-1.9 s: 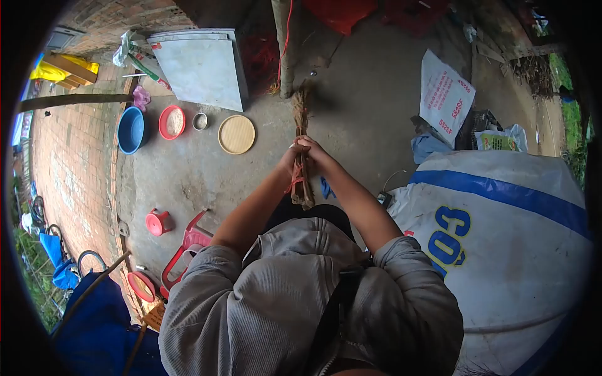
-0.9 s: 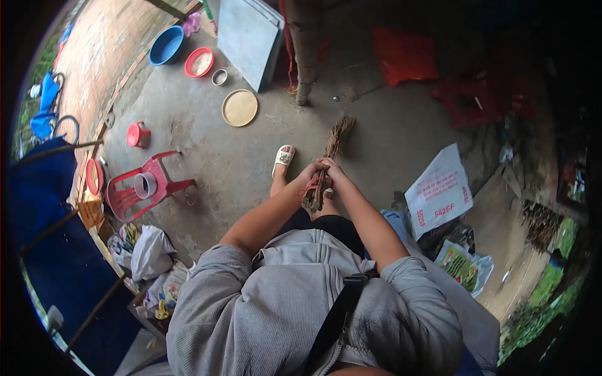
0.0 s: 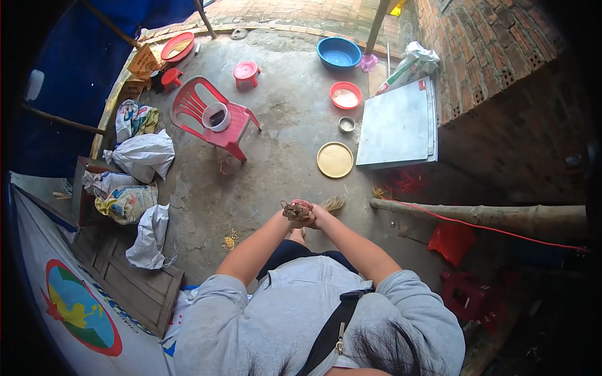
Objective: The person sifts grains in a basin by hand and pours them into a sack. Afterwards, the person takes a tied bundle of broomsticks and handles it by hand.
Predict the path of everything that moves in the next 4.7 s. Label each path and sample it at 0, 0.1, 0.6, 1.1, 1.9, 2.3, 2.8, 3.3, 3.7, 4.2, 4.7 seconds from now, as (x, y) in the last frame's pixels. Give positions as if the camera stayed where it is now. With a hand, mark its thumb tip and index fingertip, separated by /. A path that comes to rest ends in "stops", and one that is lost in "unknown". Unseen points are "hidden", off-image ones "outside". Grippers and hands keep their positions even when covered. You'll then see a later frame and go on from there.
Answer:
tied bundle of broomsticks: (310, 211) (303, 189) (296, 114) (303, 80) (313, 49) (307, 70) (298, 60) (284, 65) (291, 47) (283, 63) (290, 49)
left hand: (313, 211)/(310, 212) (309, 184)/(309, 187) (294, 111)/(296, 114) (307, 74)/(308, 77) (314, 46)/(315, 50) (308, 70)/(307, 70) (300, 58)/(298, 61) (281, 56)/(285, 58) (294, 48)/(294, 48) (283, 64)/(279, 66) (294, 49)/(289, 52)
right hand: (302, 202)/(294, 202) (295, 184)/(288, 184) (295, 112)/(291, 110) (300, 76)/(296, 76) (313, 49)/(311, 49) (308, 62)/(304, 58) (305, 61)/(303, 59) (293, 68)/(295, 64) (292, 53)/(292, 49) (288, 63)/(287, 60) (296, 56)/(295, 53)

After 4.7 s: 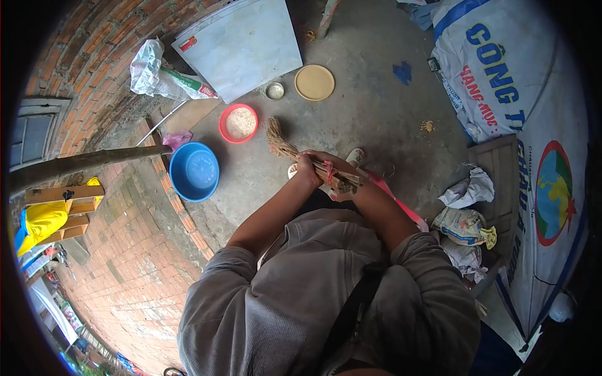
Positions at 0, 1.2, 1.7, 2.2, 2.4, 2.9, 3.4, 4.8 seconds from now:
tied bundle of broomsticks: (309, 162) (319, 152) (293, 162) (327, 140) (316, 154) (305, 154) (279, 162) (394, 109)
left hand: (312, 152)/(322, 154) (317, 147)/(320, 149) (289, 155)/(303, 153) (323, 138)/(327, 137) (311, 151)/(316, 149) (305, 150)/(312, 149) (279, 154)/(287, 153) (395, 103)/(402, 103)
right hand: (309, 150)/(304, 154) (312, 148)/(308, 153) (285, 161)/(285, 164) (314, 139)/(313, 143) (305, 156)/(305, 161) (298, 151)/(295, 155) (272, 157)/(270, 161) (386, 107)/(385, 110)

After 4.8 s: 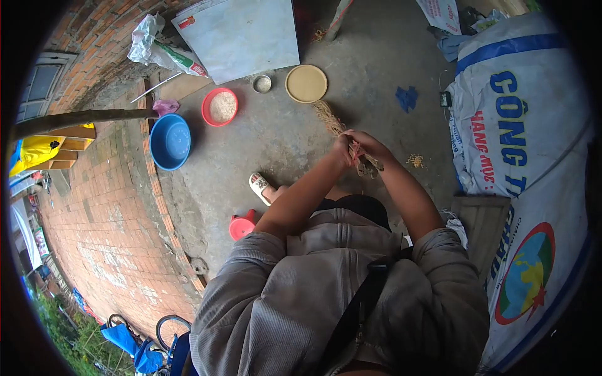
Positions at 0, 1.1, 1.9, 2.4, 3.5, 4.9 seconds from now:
tied bundle of broomsticks: (347, 139) (359, 119) (158, 173) (120, 215) (117, 275) (93, 54)
left hand: (346, 133)/(356, 135) (363, 112)/(370, 117) (111, 269)/(96, 254) (69, 264)/(67, 265) unknown
right hand: (342, 134)/(339, 137) (364, 109)/(357, 114) (122, 224)/(122, 228) (97, 242)/(101, 240) (78, 278)/(77, 279) (50, 87)/(52, 85)

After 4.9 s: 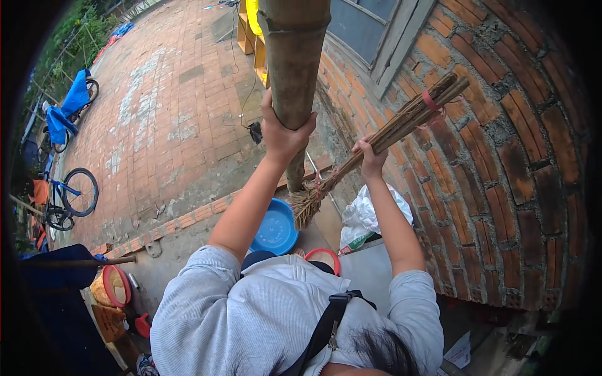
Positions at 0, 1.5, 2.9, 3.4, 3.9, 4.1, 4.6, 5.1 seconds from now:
tied bundle of broomsticks: (378, 143) (351, 161) stops
left hand: (316, 116)/(274, 88) (308, 131)/(273, 93) outside unknown
right hand: (361, 142)/(363, 142) (325, 177)/(327, 171) outside outside outside outside outside outside

